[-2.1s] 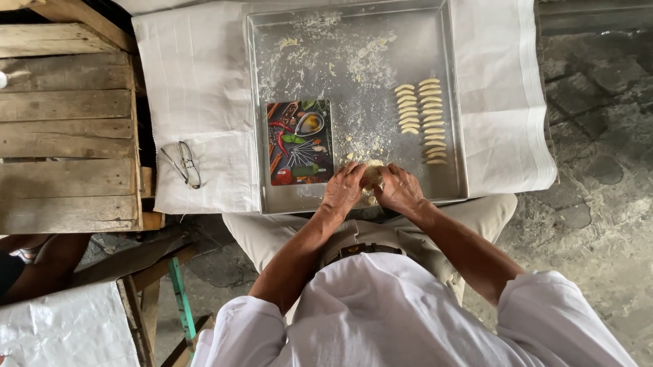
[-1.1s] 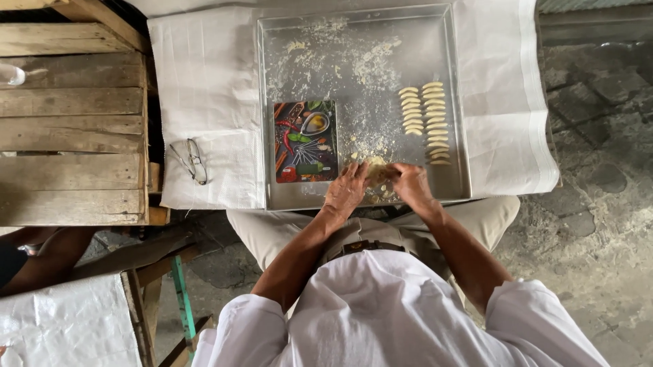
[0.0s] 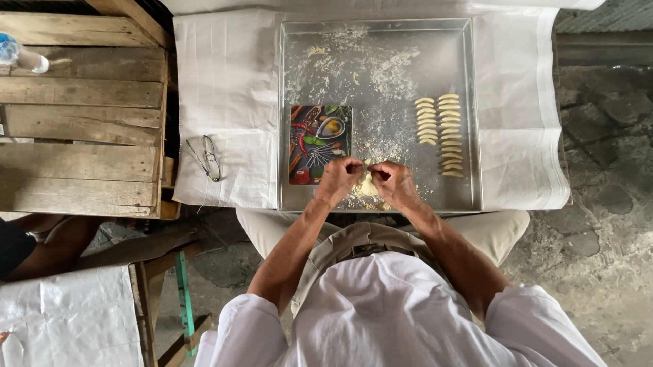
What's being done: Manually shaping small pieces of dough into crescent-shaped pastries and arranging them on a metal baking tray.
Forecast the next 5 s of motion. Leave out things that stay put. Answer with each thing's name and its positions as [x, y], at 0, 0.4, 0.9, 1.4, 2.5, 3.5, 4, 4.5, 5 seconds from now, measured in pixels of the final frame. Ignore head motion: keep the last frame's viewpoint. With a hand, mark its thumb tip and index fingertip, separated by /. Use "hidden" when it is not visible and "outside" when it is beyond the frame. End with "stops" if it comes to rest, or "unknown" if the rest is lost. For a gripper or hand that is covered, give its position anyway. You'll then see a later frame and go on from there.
small piece of dough: [366, 167] [329, 145] [326, 141] [328, 142] [399, 179] [394, 184] [396, 181] [402, 193] [397, 184]
left hand: [364, 170]/[365, 167] [329, 140]/[329, 139] [308, 137]/[307, 132] [327, 145]/[327, 139] [403, 174]/[402, 184] [398, 182]/[399, 182] [391, 177]/[392, 184] [339, 173]/[332, 168] [392, 177]/[397, 184]
right hand: [372, 174]/[367, 170] [399, 186]/[393, 185] [410, 178]/[407, 173] [412, 183]/[409, 180] [399, 180]/[401, 176] [401, 176]/[399, 188] [396, 183]/[391, 172] [402, 181]/[402, 184] [405, 185]/[397, 177]

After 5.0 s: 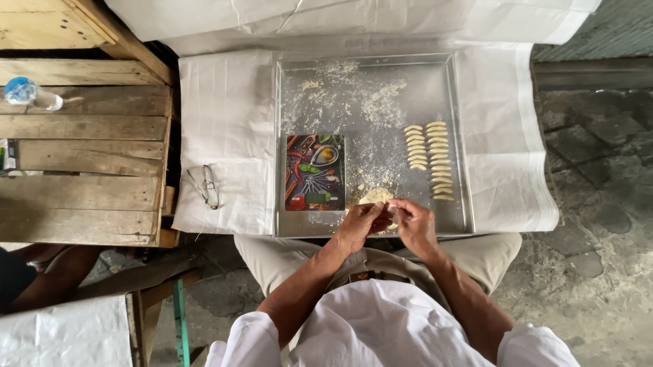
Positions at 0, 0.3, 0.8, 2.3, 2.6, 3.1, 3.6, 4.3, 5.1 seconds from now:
flat digital scale with colorful spice print: [315, 172] [315, 172] [315, 172] [315, 172] [315, 172] [322, 166] [341, 163] [203, 173] [163, 209]
small piece of dough: [389, 208] [381, 208] [391, 209] [391, 195] [383, 196] [391, 196] [403, 201] [411, 196] [401, 195]
left hand: [384, 202]/[389, 208] [382, 202]/[385, 209] [401, 212]/[399, 211] [311, 186]/[296, 180] [297, 189]/[280, 190] [300, 183]/[302, 190] [309, 192]/[315, 195] [194, 233]/[192, 223] [301, 214]/[289, 200]
right hand: [396, 209]/[388, 201] [386, 214]/[385, 206] [394, 210]/[391, 205] [394, 197]/[387, 190] [385, 195]/[380, 195] [393, 197]/[389, 196] [406, 196]/[401, 196] [413, 195]/[415, 187] [401, 193]/[402, 188]

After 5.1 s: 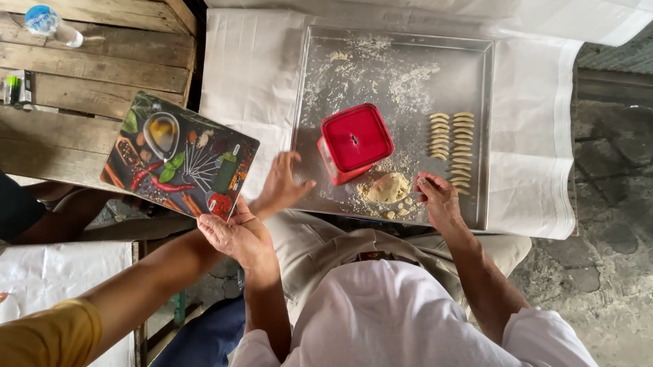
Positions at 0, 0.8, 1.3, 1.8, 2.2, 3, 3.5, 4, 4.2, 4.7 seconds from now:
flat digital scale with colorful spice print: [180, 158] [158, 182] [84, 234] hidden hidden hidden hidden hidden hidden hidden
small piece of dough: [418, 180] [414, 180] [409, 183] [397, 181] [398, 184] [393, 179] [396, 180] [396, 182] [395, 185] [349, 161]
left hand: [315, 185]/[304, 169] [248, 240]/[233, 223] [74, 282]/[57, 258] [395, 188]/[392, 178] [394, 183]/[397, 181] [391, 176]/[397, 180] [392, 180]/[396, 185] [395, 182]/[398, 183] [397, 189]/[396, 184] [350, 164]/[352, 160]
right hand: [419, 179]/[420, 174] [415, 180]/[417, 174] [409, 182]/[406, 182] [404, 176]/[401, 180] [401, 182]/[401, 185] [394, 181]/[390, 187] [395, 180]/[395, 187] [398, 181]/[397, 186] stops

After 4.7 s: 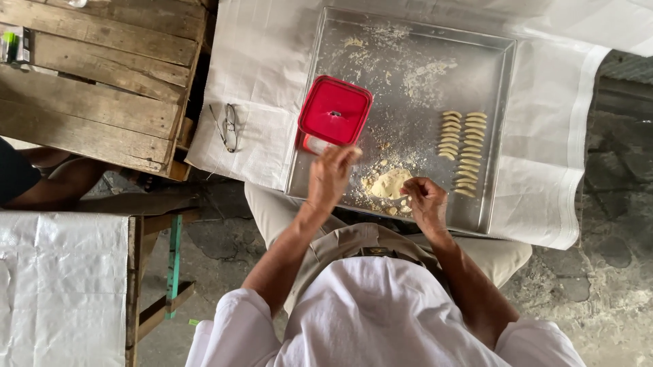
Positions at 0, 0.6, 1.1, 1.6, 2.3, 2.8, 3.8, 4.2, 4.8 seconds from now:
small piece of dough: [356, 152] [396, 191] hidden hidden [410, 186] [412, 179] [408, 185] [409, 176] [410, 186]
left hand: [357, 156]/[359, 152] [398, 196]/[394, 192] [301, 158]/[295, 130] [306, 171]/[304, 143] [411, 188]/[410, 179] [410, 172]/[415, 180] [411, 192]/[412, 178] [402, 179]/[403, 184] [411, 190]/[413, 180]
right hand: [405, 180]/[404, 183] [397, 190]/[394, 187] [364, 166]/[362, 152] [356, 163]/[357, 151] [408, 182]/[411, 183] [409, 180]/[411, 178] [409, 182]/[406, 182] [409, 181]/[409, 175] [408, 186]/[402, 192]

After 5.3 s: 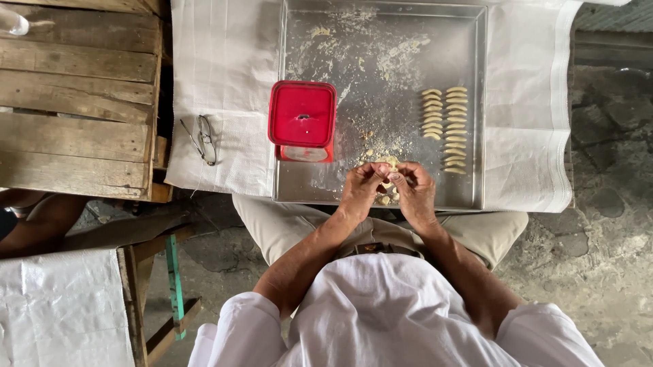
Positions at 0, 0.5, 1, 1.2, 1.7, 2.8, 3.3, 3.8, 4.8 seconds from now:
small piece of dough: [392, 169] [389, 173] [390, 176] [397, 179] [396, 176] [389, 180] [397, 183] [393, 178] [393, 177]
left hand: [387, 166]/[391, 172] [385, 163]/[405, 172] [391, 169]/[394, 178] [395, 170]/[395, 184] [392, 170]/[395, 186] [398, 177]/[393, 174] [396, 185]/[402, 172] [390, 176]/[388, 174] [397, 186]/[397, 169]
right hand: [389, 171]/[393, 174] [395, 174]/[397, 172] [394, 179]/[392, 176] [399, 176]/[397, 169] [400, 170]/[398, 177] [408, 167]/[375, 174] [395, 179]/[394, 197] [391, 173]/[390, 186] [394, 176]/[388, 188]

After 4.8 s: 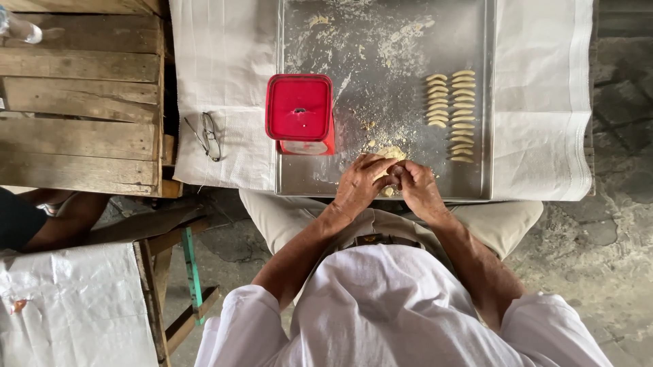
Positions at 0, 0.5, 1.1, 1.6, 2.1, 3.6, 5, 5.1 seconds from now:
small piece of dough: [393, 168] [399, 161] [398, 162] [392, 155] [392, 165] [397, 166] [409, 153] [407, 154]
left hand: [397, 177]/[397, 160] [395, 154]/[398, 168] [394, 161]/[405, 167] [390, 150]/[395, 161] [389, 157]/[391, 165] [398, 154]/[396, 170] [402, 149]/[407, 147] [400, 151]/[406, 146]
right hand: [394, 167]/[388, 179] [396, 163]/[399, 165] [407, 159]/[404, 161] [397, 157]/[399, 154] [391, 165]/[394, 160] [403, 162]/[399, 162] [413, 151]/[413, 149] [412, 156]/[409, 150]

